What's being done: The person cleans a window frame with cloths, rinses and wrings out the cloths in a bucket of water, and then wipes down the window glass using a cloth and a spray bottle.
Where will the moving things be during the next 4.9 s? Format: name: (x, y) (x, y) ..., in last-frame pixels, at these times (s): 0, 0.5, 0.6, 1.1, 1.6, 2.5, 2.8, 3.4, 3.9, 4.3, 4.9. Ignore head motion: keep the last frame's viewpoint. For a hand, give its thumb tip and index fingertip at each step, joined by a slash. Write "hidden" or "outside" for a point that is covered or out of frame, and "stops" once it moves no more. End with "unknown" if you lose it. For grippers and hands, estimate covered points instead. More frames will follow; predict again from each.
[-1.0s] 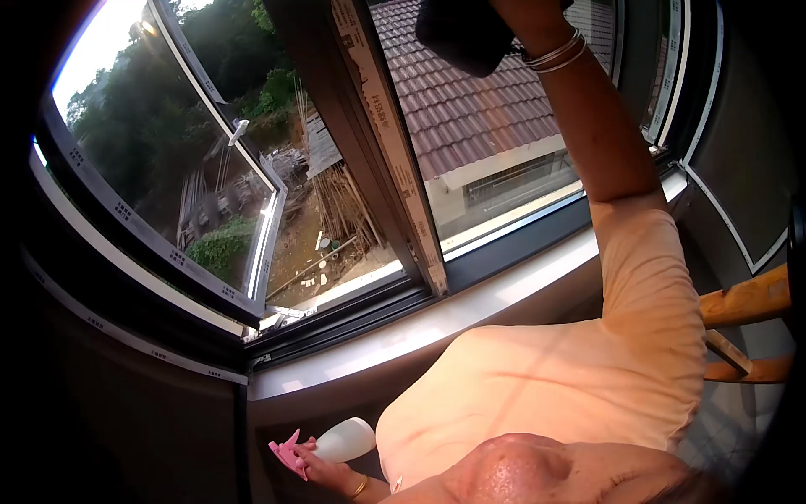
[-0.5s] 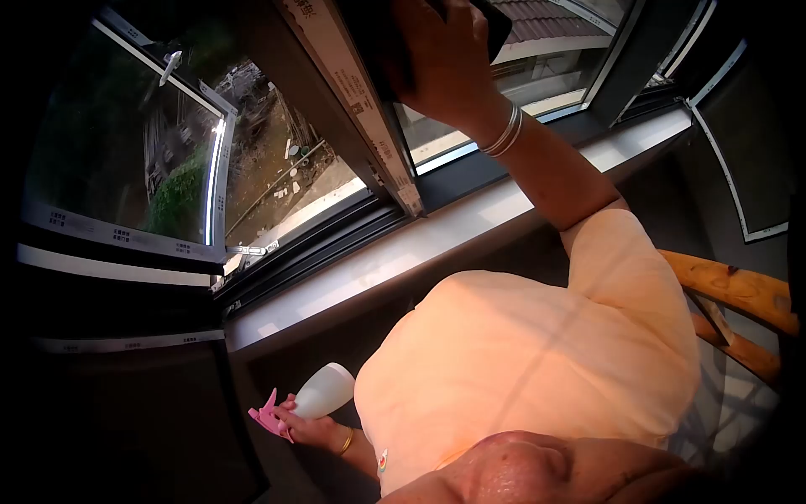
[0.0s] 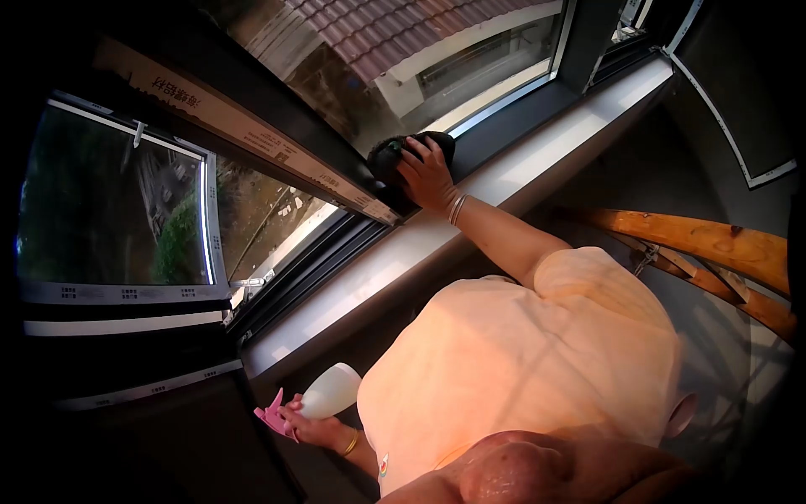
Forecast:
white spray bottle with pink trigger: (321, 396) (308, 409) (299, 407) (282, 403) (282, 395) (324, 348) (323, 339) (321, 321) (315, 345) (314, 368) (263, 377)
dark gray cloth: (395, 159) (440, 136) (417, 142) (416, 174) (496, 153) (580, 111) (558, 111) outside (570, 61) (551, 114) (435, 202)
left hand: (280, 411)/(284, 407) (270, 419)/(253, 416) (262, 417)/(248, 413) (246, 409)/(250, 404) (245, 402)/(250, 397) (271, 357)/(266, 347) (271, 345)/(270, 335) (272, 326)/(276, 317) (267, 354)/(273, 346) (265, 385)/(255, 373) (228, 385)/(218, 374)
right hand: (402, 176)/(395, 153) (450, 116)/(484, 107) (419, 127)/(463, 108) (422, 156)/(443, 157) (506, 133)/(494, 134) (572, 93)/(573, 95) (556, 86)/(560, 86) outside (578, 32)/(586, 18) (556, 90)/(557, 89) (430, 177)/(432, 159)

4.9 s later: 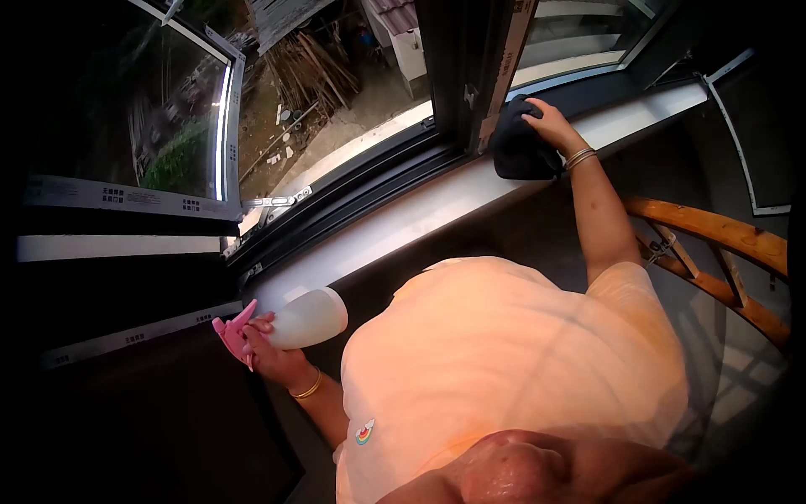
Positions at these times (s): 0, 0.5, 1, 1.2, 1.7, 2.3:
white spray bottle with pink trigger: (295, 323) (276, 333) (295, 301) (296, 302) (278, 283) (239, 264)
dark gray cloth: (520, 144) (560, 116) (609, 183) (607, 183) (540, 194) (447, 212)
left hand: (244, 333)/(228, 317) (231, 328)/(216, 312) (251, 294)/(229, 284) (247, 297)/(228, 290) (237, 276)/(220, 265) (220, 251)/(218, 251)
right hand: (524, 117)/(524, 102) (564, 81)/(547, 68) (612, 141)/(577, 120) (623, 151)/(581, 132) (575, 157)/(513, 158) (477, 172)/(419, 184)

